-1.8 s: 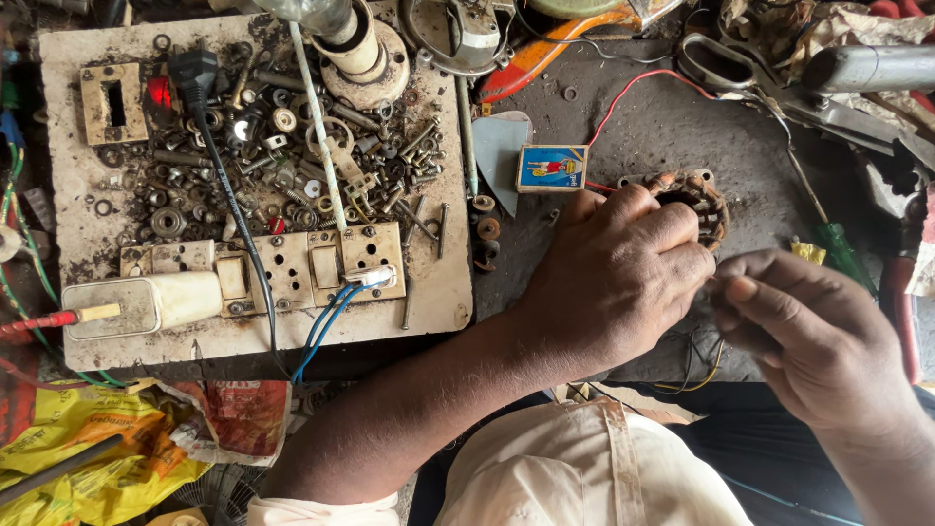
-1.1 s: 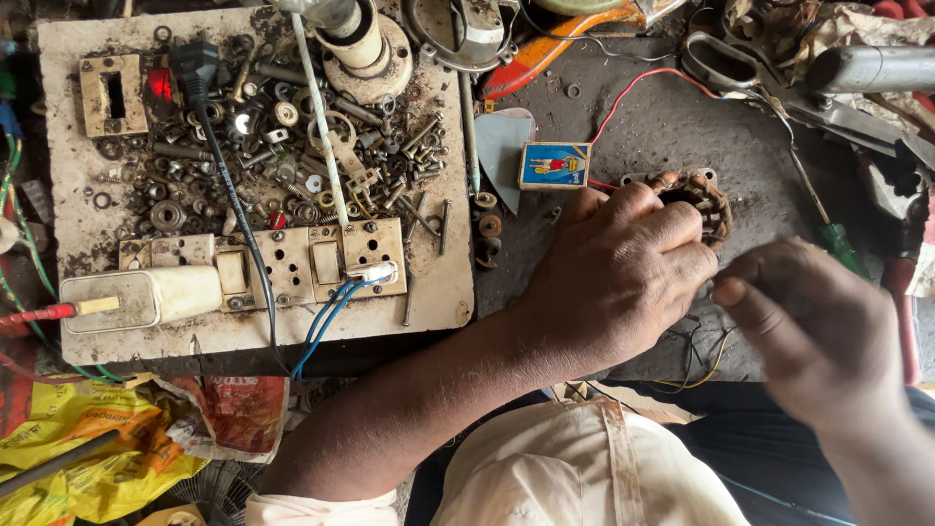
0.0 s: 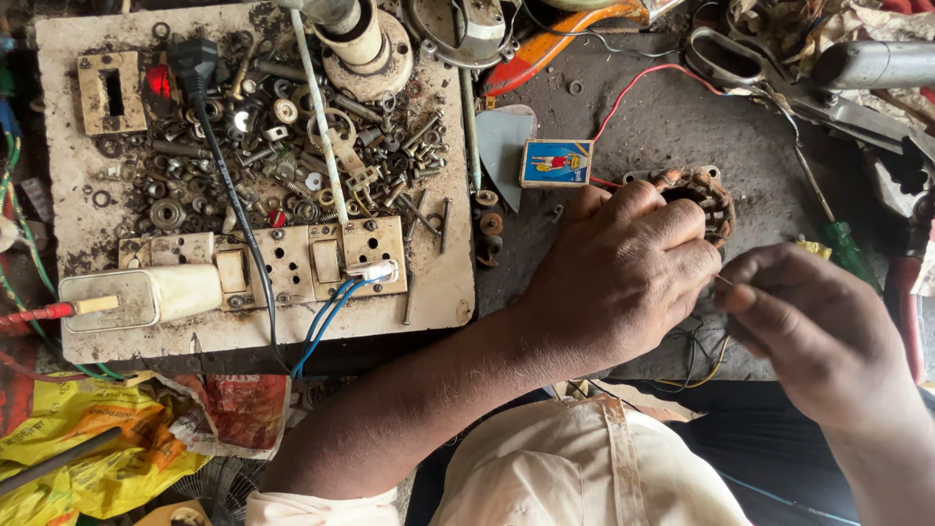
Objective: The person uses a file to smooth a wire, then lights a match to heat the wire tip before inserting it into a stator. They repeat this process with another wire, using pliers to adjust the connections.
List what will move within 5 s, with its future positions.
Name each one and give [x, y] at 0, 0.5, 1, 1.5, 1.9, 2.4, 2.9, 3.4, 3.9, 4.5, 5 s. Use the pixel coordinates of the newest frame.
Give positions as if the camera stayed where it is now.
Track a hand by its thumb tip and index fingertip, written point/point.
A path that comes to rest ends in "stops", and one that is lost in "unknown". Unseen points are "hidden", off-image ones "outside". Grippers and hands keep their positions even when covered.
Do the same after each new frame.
thin yellow stator lead wire: [725, 340] [720, 350] [734, 323] [719, 351] [722, 347] [717, 353] [728, 332] [716, 352] [726, 336] [713, 359] [725, 333]
right hand: [733, 299]/[737, 278] [724, 288]/[742, 279] [762, 283]/[771, 265] [726, 286]/[738, 278] [742, 286]/[732, 284] [720, 284]/[750, 272] [739, 281]/[736, 280] [729, 290]/[767, 274] [722, 297]/[736, 284] [722, 286]/[746, 268] [736, 285]/[749, 283]

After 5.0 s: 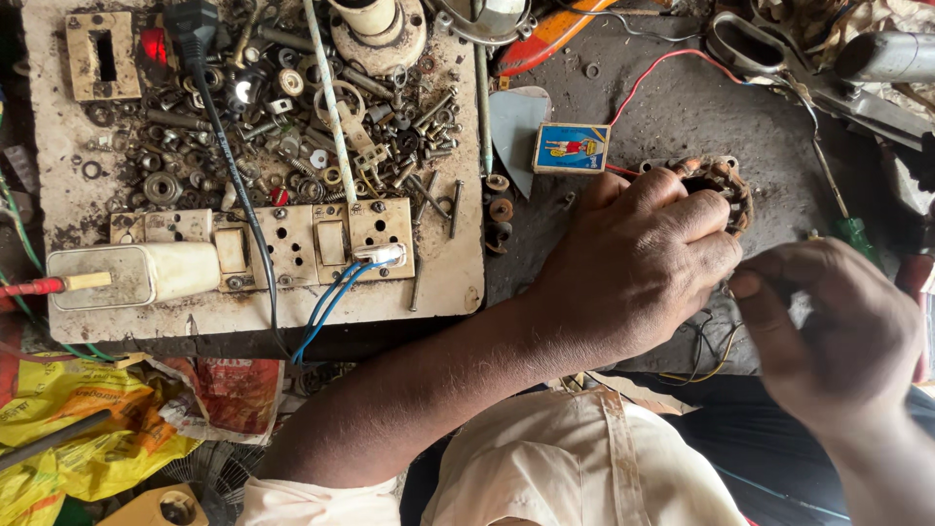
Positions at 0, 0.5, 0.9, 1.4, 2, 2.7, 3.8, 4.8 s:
thin yellow stator lead wire: [736, 327] [736, 325] [731, 344] [730, 343] [735, 326] [726, 351] stops
right hand: [749, 278]/[762, 277] [756, 281]/[783, 258] [745, 282]/[764, 266] [736, 287]/[782, 267] [747, 282]/[751, 283] [736, 283]/[759, 272] [745, 279]/[765, 279] [744, 273]/[758, 270]

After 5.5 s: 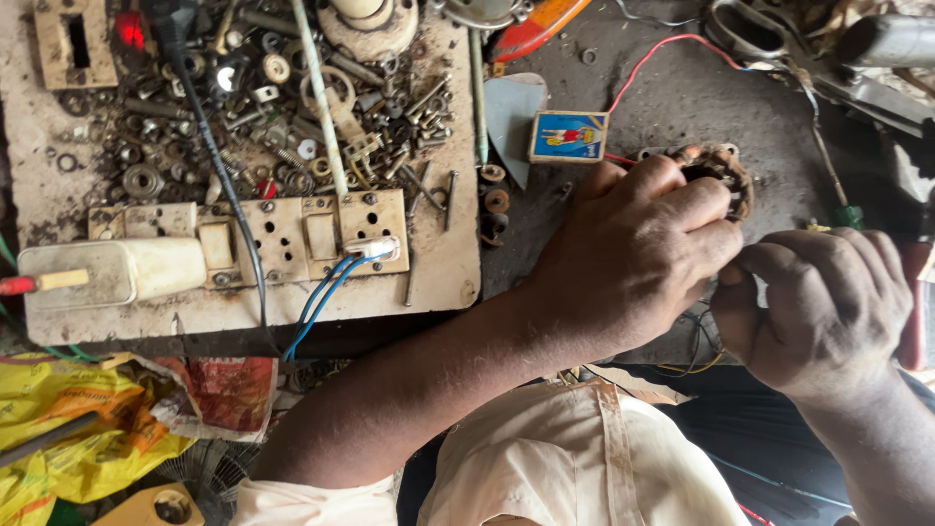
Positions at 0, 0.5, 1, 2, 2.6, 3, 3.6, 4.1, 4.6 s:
large metal scissors: [821, 76] [821, 76] [821, 76] [827, 73] outside outside [835, 294] [718, 312] [713, 321]
thin yellow stator lead wire: [720, 351] [721, 354] [719, 350] [745, 310] stops
left hand: [716, 272]/[725, 247] [710, 275]/[720, 257] [702, 274]/[712, 260] [727, 259]/[726, 251] [736, 261]/[766, 243] [745, 263]/[762, 247] [775, 263]/[777, 254] [765, 262]/[775, 249] [770, 254]/[776, 244]
right hand: [735, 263]/[752, 258] [732, 263]/[743, 255] [727, 262]/[739, 258] [837, 90]/[826, 17] outside outside [877, 365]/[844, 330] [735, 392]/[720, 365] [673, 402]/[719, 368]

